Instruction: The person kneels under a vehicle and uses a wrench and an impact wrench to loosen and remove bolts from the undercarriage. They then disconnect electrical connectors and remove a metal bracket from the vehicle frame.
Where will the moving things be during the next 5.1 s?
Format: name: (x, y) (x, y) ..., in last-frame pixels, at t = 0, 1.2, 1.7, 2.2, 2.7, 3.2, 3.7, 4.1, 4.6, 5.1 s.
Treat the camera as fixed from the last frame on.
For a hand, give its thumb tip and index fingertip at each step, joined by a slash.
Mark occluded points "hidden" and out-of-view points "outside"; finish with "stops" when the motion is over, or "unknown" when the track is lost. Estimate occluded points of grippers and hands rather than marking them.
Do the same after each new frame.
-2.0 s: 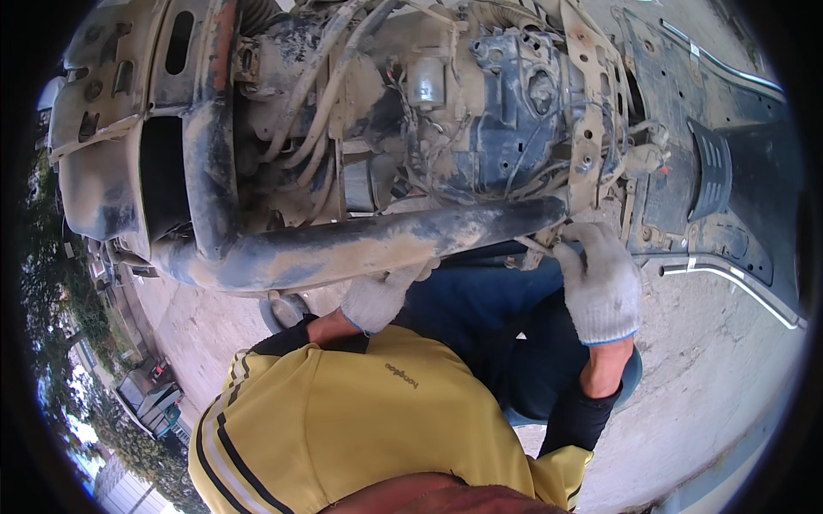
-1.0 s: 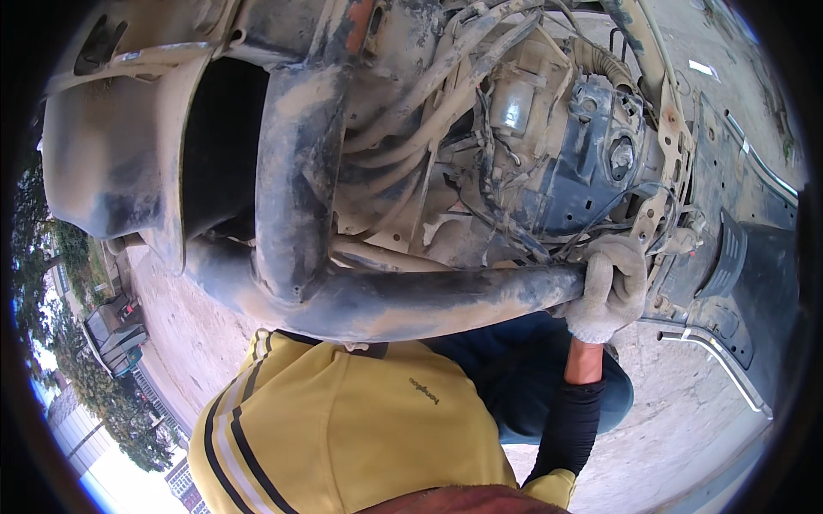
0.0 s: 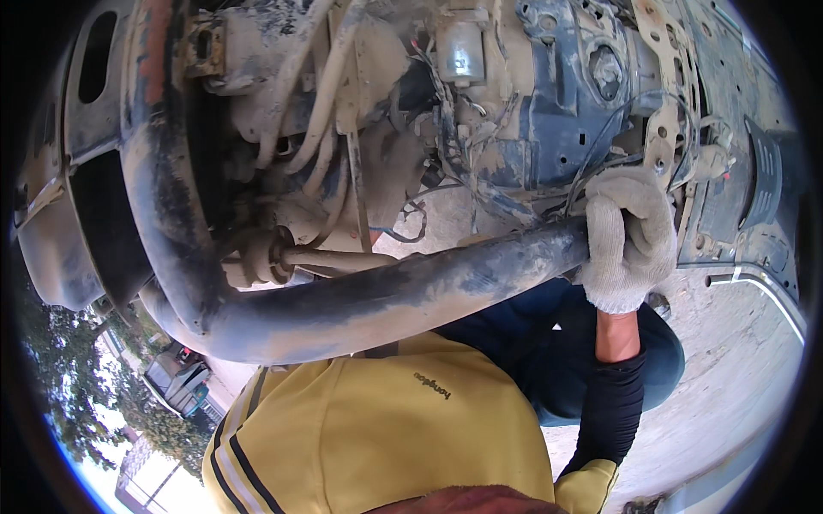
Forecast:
looped grey cable with red terminal: (409, 236) (422, 196) (431, 215) (435, 247) (439, 280) (442, 314) (466, 312) (472, 302) (464, 291) (441, 273)
left hand: (410, 139)/(403, 125) (368, 134)/(381, 125) (353, 204)/(361, 189) (346, 243)/(353, 225) (344, 254)/(352, 235) (436, 241)/(458, 232) (443, 226)/(482, 223) (410, 251)/(411, 232) (453, 284)/(437, 268) (459, 250)/(447, 227)
right hand: (592, 199)/(603, 189) (588, 194)/(601, 189) (595, 196)/(604, 188) (602, 196)/(605, 189) (603, 196)/(606, 189) (601, 177)/(605, 175) (506, 299)/(526, 294) (502, 282)/(498, 274) (472, 296)/(463, 276) (448, 295)/(453, 281)

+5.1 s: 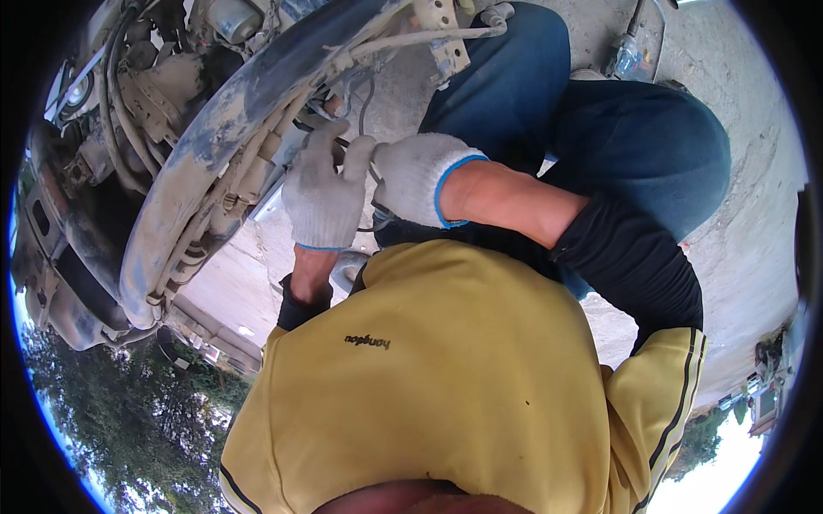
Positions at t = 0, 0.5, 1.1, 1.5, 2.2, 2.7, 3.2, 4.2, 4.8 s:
looped grey cable with red terminal: (370, 173) (330, 154) (378, 160) (368, 231) (422, 170) (427, 173) (409, 166) (431, 176) (406, 166)
left hand: (367, 142)/(345, 131) (318, 186)/(310, 190) (371, 222)/(370, 224) (329, 252)/(330, 259) (295, 136)/(327, 138) (318, 169)/(344, 159) (333, 171)/(348, 168) (335, 173)/(294, 165) (315, 173)/(310, 154)
right hand: (388, 189)/(396, 174) (405, 194)/(407, 185) (430, 192)/(428, 187) (515, 109)/(509, 104) (447, 122)/(435, 112) (435, 132)/(441, 119) (434, 155)/(420, 140) (435, 199)/(434, 180) (413, 166)/(387, 118)

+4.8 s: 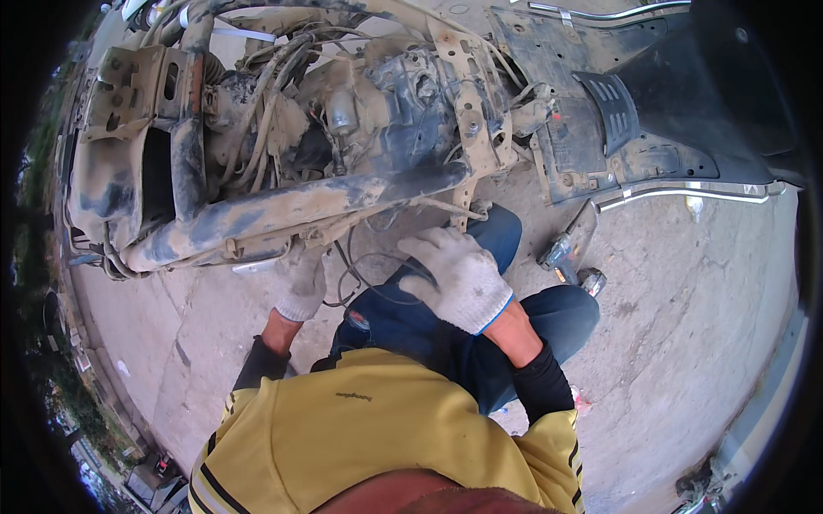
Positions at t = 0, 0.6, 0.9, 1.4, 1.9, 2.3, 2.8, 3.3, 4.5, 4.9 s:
looped grey cable with red terminal: (386, 285) (411, 295) stops
thin black wire: (450, 105) (450, 105) (450, 105) (448, 79) (456, 83) (468, 79) (400, 90) (451, 105) (471, 97) (473, 95)
black cable with white connector: hidden hidden hidden (360, 133) (345, 97) (331, 98) (331, 95) (335, 93) (366, 94) hidden
left hand: (313, 260)/(319, 244) (351, 203)/(350, 167) (370, 154)/(366, 127) (381, 125)/(388, 110) (338, 104)/(341, 55) (322, 110)/(343, 66) (340, 108)/(329, 74) (346, 105)/(336, 75) (380, 101)/(383, 85) (416, 137)/(426, 100)
right hand: (411, 278)/(409, 244) (511, 103)/(510, 80) (506, 121)/(521, 97) (507, 124)/(506, 113) (513, 129)/(508, 128) (525, 133)/(522, 126) (452, 124)/(449, 115) (528, 149)/(529, 143) (525, 116)/(521, 104) (503, 120)/(509, 109)

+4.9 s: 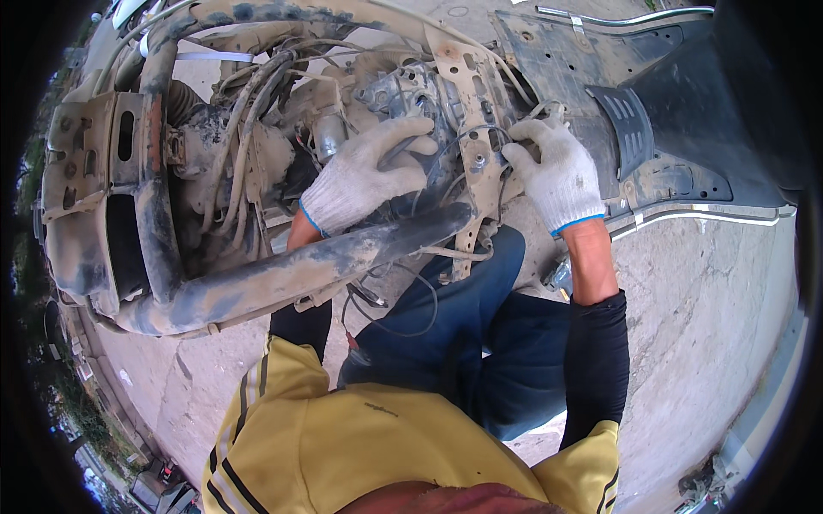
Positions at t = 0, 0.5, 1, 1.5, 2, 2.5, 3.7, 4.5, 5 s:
thin black wire: (482, 127) (471, 165) (481, 175) (475, 172) (473, 187) (491, 167) (485, 145) stops
left hand: (415, 172)/(426, 125) (422, 177)/(440, 150) (412, 191)/(433, 180) (425, 190)/(439, 167) (418, 192)/(435, 177) (431, 196)/(436, 184) (467, 180)/(458, 168) (381, 287)/(368, 250) (358, 287)/(361, 267)
right hand: (514, 148)/(520, 134) (498, 208)/(496, 206) (530, 130)/(520, 115) (473, 140)/(504, 115) (481, 131)/(499, 115) (492, 119)/(488, 127) (517, 114)/(492, 111) (534, 117)/(543, 99) (553, 111)/(576, 95)

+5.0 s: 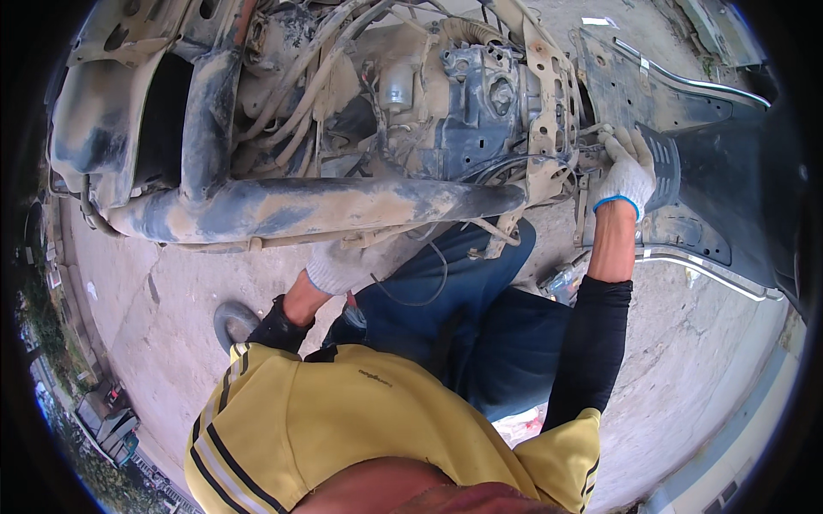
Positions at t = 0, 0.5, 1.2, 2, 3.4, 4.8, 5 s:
black cable with white connector: (592, 149) (603, 155) (602, 175) (570, 173) (588, 191) (594, 201) (598, 197)
wiring bundle with red, green and white connectors: (599, 139) (599, 139) (599, 139) (599, 139) (594, 162) stops
left hand: (379, 241)/(388, 222) (374, 210)/(373, 183) (373, 171)/(368, 153) (552, 250)/(577, 237) (585, 169)/(589, 152) (601, 155)/(598, 150) (595, 153)/(595, 152)
right hand: (606, 135)/(628, 129) (648, 152)/(664, 146) (647, 162)/(646, 146) (604, 166)/(609, 150) (612, 170)/(603, 158) (606, 184)/(603, 170) (612, 179)/(614, 159)

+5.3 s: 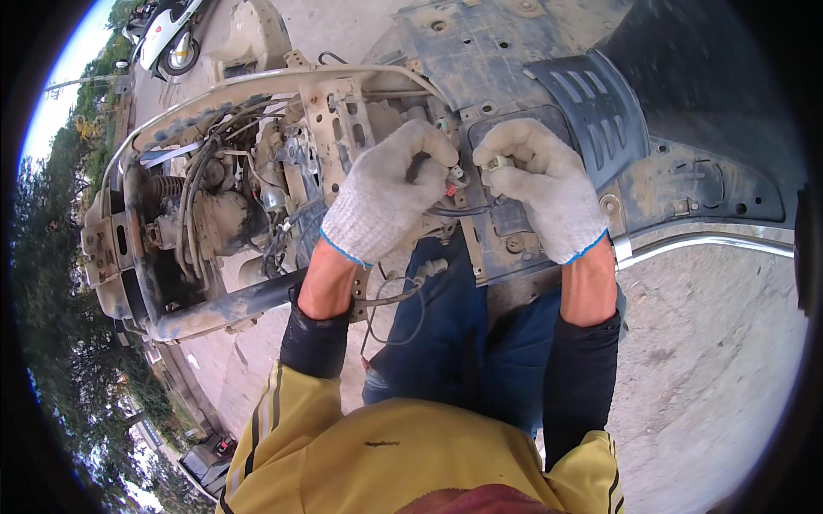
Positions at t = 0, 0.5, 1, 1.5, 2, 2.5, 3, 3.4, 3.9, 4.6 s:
wiring bundle with red, green and white connectors: (453, 177) (458, 179) (455, 183) (461, 165) (463, 160) (451, 160) (456, 156) (454, 153) (452, 149) (444, 158)
left hand: (434, 164)/(441, 157) (436, 166)/(443, 160) (443, 168)/(446, 161) (450, 185)/(467, 152) (454, 176)/(454, 157) (450, 182)/(443, 156) (463, 179)/(441, 168) (441, 169)/(430, 160) (436, 171)/(434, 145) (428, 170)/(438, 141)
right hand: (500, 178)/(488, 142) (493, 182)/(483, 154) (467, 186)/(468, 177) (477, 165)/(479, 156) (476, 164)/(467, 165) (460, 174)/(460, 163) (464, 163)/(460, 162) (470, 161)/(468, 158) (468, 168)/(467, 158) (497, 181)/(477, 146)

